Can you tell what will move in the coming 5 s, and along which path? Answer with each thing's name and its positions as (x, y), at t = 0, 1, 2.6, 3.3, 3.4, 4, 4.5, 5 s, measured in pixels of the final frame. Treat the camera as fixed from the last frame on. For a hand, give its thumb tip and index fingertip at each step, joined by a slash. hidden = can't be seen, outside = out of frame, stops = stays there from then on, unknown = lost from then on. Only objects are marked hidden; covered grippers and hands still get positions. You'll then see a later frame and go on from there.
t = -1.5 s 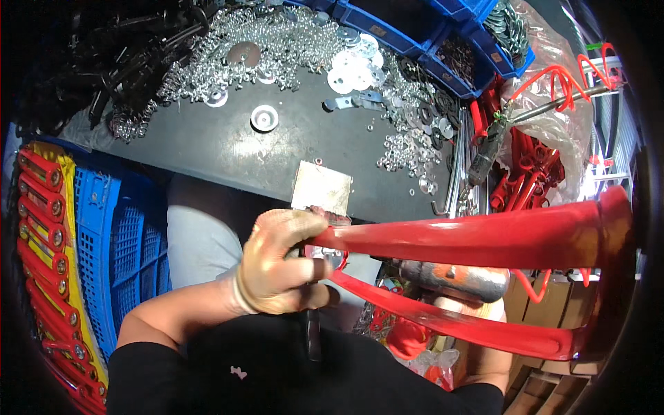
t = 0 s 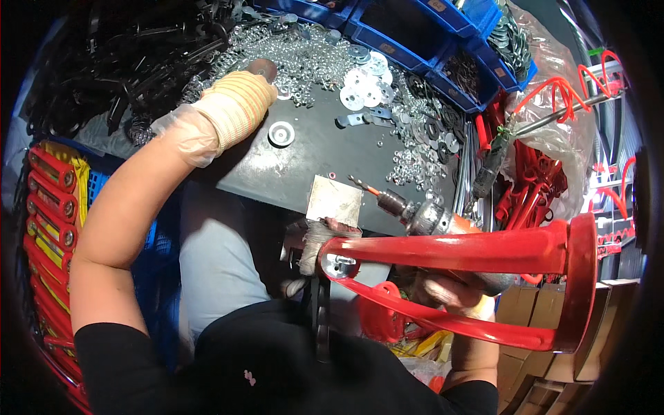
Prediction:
red caulking gun: (446, 275) (446, 275) (277, 198) (331, 175) (331, 176) (406, 228) (392, 293) (394, 279)
orange pneumatic driver: (446, 230) (442, 278) (487, 202) stops
black pneumatic screwdriver: (490, 168) (490, 168) (490, 168) (490, 168) (490, 168) (490, 168) (486, 152) (495, 174)
left hand: (252, 108)/(257, 104) (347, 167)/(355, 144) (353, 216)/(357, 215) (252, 59)/(257, 45) (259, 57)/(266, 43) (294, 40)/outside (365, 321)/(389, 264) (373, 299)/(382, 256)
right hand: (315, 234)/(321, 205) (348, 275)/(353, 245) (370, 319)/(366, 308) (372, 296)/(368, 287) (373, 298)/(370, 288) (405, 309)/(390, 308) (468, 175)/(498, 167) (460, 167)/(482, 155)

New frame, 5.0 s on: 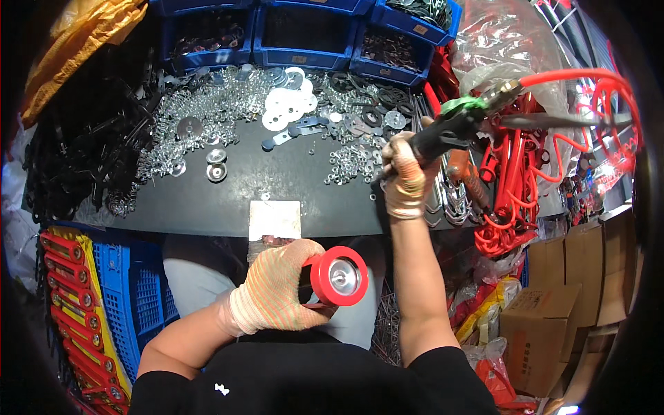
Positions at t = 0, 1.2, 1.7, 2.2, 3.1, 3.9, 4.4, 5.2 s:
black pneumatic screwdriver: (441, 135) (430, 105) (438, 111) stops
black caulking gun handle: hidden hidden hidden (120, 374) (268, 155) (253, 144) (222, 169) (238, 166)
left hand: (330, 304)/(325, 259) (94, 406)/(91, 400) (103, 190)/(96, 164) (81, 346)/(119, 321) (276, 183)/(267, 152) (276, 145)/(266, 126) (234, 192)/(229, 176) (241, 183)/(250, 169)
right hand: (396, 143)/(423, 121) (432, 151)/(447, 122) (389, 139)/(387, 121) (336, 107)/(340, 104) (285, 166)/(282, 158) (294, 138)/(295, 131) (253, 185)/(248, 184) (264, 220)/(252, 168)

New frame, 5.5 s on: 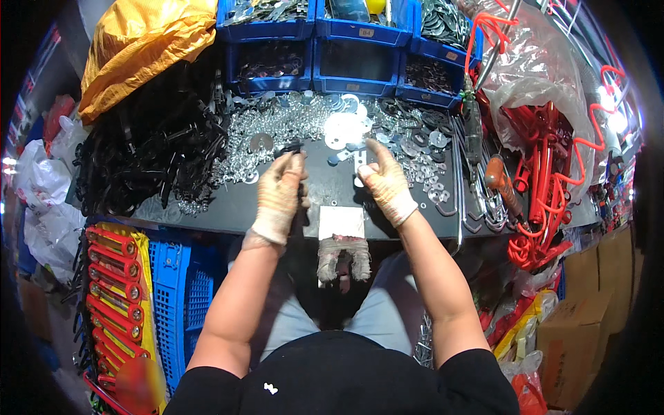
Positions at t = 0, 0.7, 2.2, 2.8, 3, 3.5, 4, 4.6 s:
black caulking gun handle: (294, 166) (313, 170) (303, 169) (314, 171) (320, 177) (314, 165) (312, 173) (246, 281)
hooked steel rod: hidden hidden hidden hidden hidden (464, 190) (405, 192) (346, 288)
hooked steel rod: hidden hidden hidden hidden hidden hidden (448, 223) (438, 190)
flat metal release plate: (360, 164) hidden hidden (329, 190) (338, 176) (330, 164) (329, 164) hidden
left hand: (302, 155)/(305, 156) (323, 196)/(321, 180) (311, 180)/(310, 169) (314, 185)/(326, 181) (343, 210)/(331, 181) (341, 190)/(328, 161) (337, 195)/(330, 161) (255, 319)/(295, 283)
right hand: (358, 167)/(365, 139) (345, 210)/(343, 207) (364, 144)/(369, 146) (335, 194)/(328, 155) (350, 185)/(353, 153) (457, 178)/(469, 163) (460, 227)/(451, 210) (445, 252)/(448, 207)

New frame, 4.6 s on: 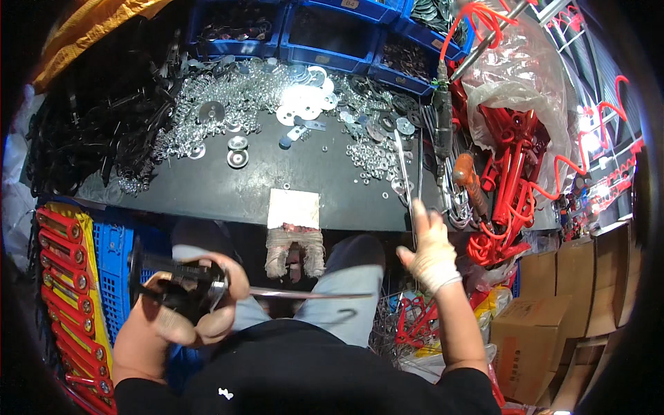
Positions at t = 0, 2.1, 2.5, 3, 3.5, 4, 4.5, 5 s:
black caulking gun handle: (185, 285) (298, 275) (294, 265) (299, 263) (293, 294) (303, 265) (291, 275) (296, 279)
red caulking gun frame: hidden hidden hidden hidden hidden hidden (517, 168) (415, 271)
hooked steel rod: (406, 182) (419, 154) (419, 154) (419, 154) (419, 154) (419, 154) (419, 154) hidden
left hand: (197, 331)/(241, 285) (238, 146)/(257, 130) (260, 126)/(262, 119) (266, 127)/(271, 104) (313, 269)/(315, 254) (305, 269)/(299, 226) (308, 274)/(299, 257) (326, 286)/(311, 235)
right hand: (406, 246)/(414, 201) (297, 387)/(300, 368) (282, 375)/(289, 362) (300, 359)/(299, 333) (395, 117)/(401, 112) (319, 263)/(321, 265) (506, 186)/(519, 187) (330, 277)/(325, 265)

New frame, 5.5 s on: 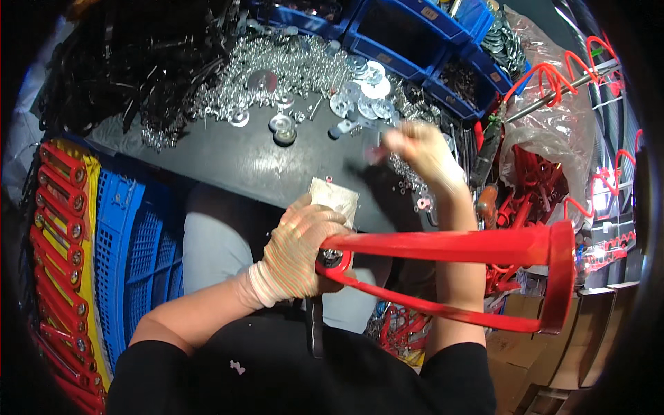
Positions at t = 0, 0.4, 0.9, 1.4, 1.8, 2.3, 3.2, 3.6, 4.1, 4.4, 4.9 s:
orange pneumatic driver: (486, 202) (486, 202) (490, 203) (523, 187) (453, 258) (465, 286) (452, 275) (471, 238) (454, 251) (458, 256) (459, 276)
red caulking gun frame: (446, 270) (457, 255) (448, 264) (448, 264) (448, 264) (448, 264) (453, 260) (451, 249) stops
round perforated metal plate: (376, 154) (336, 262) stops
left hand: (348, 270)/(349, 235) (346, 275)/(351, 226) (306, 129)/(308, 118) (298, 131)/(299, 127) (339, 154)/(352, 152) (336, 208)/(331, 159) (329, 266)/(335, 249) (289, 117)/(293, 116) (328, 170)/(336, 167) (329, 183)/(338, 176) (355, 182)/(368, 173)
right hand: (384, 139)/(389, 150) (346, 247)/(339, 246) (484, 220)/(492, 211) (516, 223)/(501, 211) (445, 283)/(414, 248) (457, 281)/(424, 256) (565, 298)/(551, 276) (456, 270)/(444, 227) (418, 282)/(405, 239) (429, 294)/(409, 253) (407, 285)/(401, 255)

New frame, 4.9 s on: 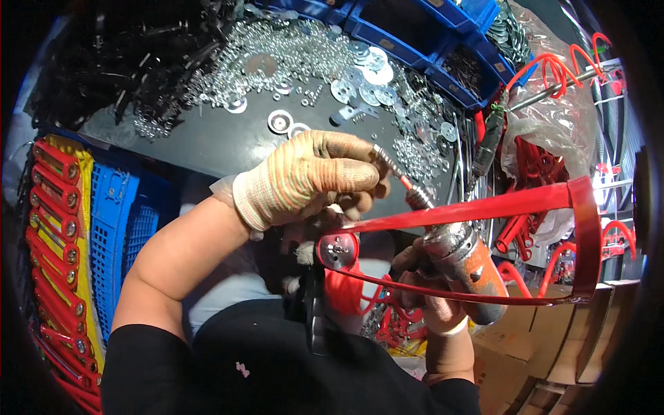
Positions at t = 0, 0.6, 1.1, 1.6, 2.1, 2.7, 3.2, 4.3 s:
orange pneumatic driver: (464, 265) (471, 283) (452, 263) (456, 273) (461, 268) (499, 209) stops
black caulking gun handle: (315, 288) (314, 308) (313, 304) (318, 309) (314, 308) (252, 302) (374, 262) (386, 286)
red caulking gun frame: (462, 241) (472, 260) (470, 267) (474, 259) (475, 255) hidden (320, 97) (380, 260)
hooked steel rod: hidden hidden hidden hidden hidden (328, 265) (329, 120) (321, 218)
flat metal release plate: hidden hidden hidden hidden hidden (305, 326) (366, 289) hidden
round perforated metal plate: (337, 250) hidden hidden hidden hidden hidden (365, 228) (397, 294)
left hand: (356, 166)/(369, 157) (352, 275)/(359, 220) (351, 269)/(356, 225) (357, 273)/(355, 229) (355, 268)/(353, 227) (204, 302)/(214, 208) (296, 146)/(311, 139) unknown
right hand: (411, 274)/(402, 243) (451, 283)/(439, 276) (443, 296)/(427, 273) (459, 306)/(444, 265) (467, 306)/(452, 262) (384, 289)/(386, 257) (382, 299)/(372, 286) (409, 270)/(391, 270)

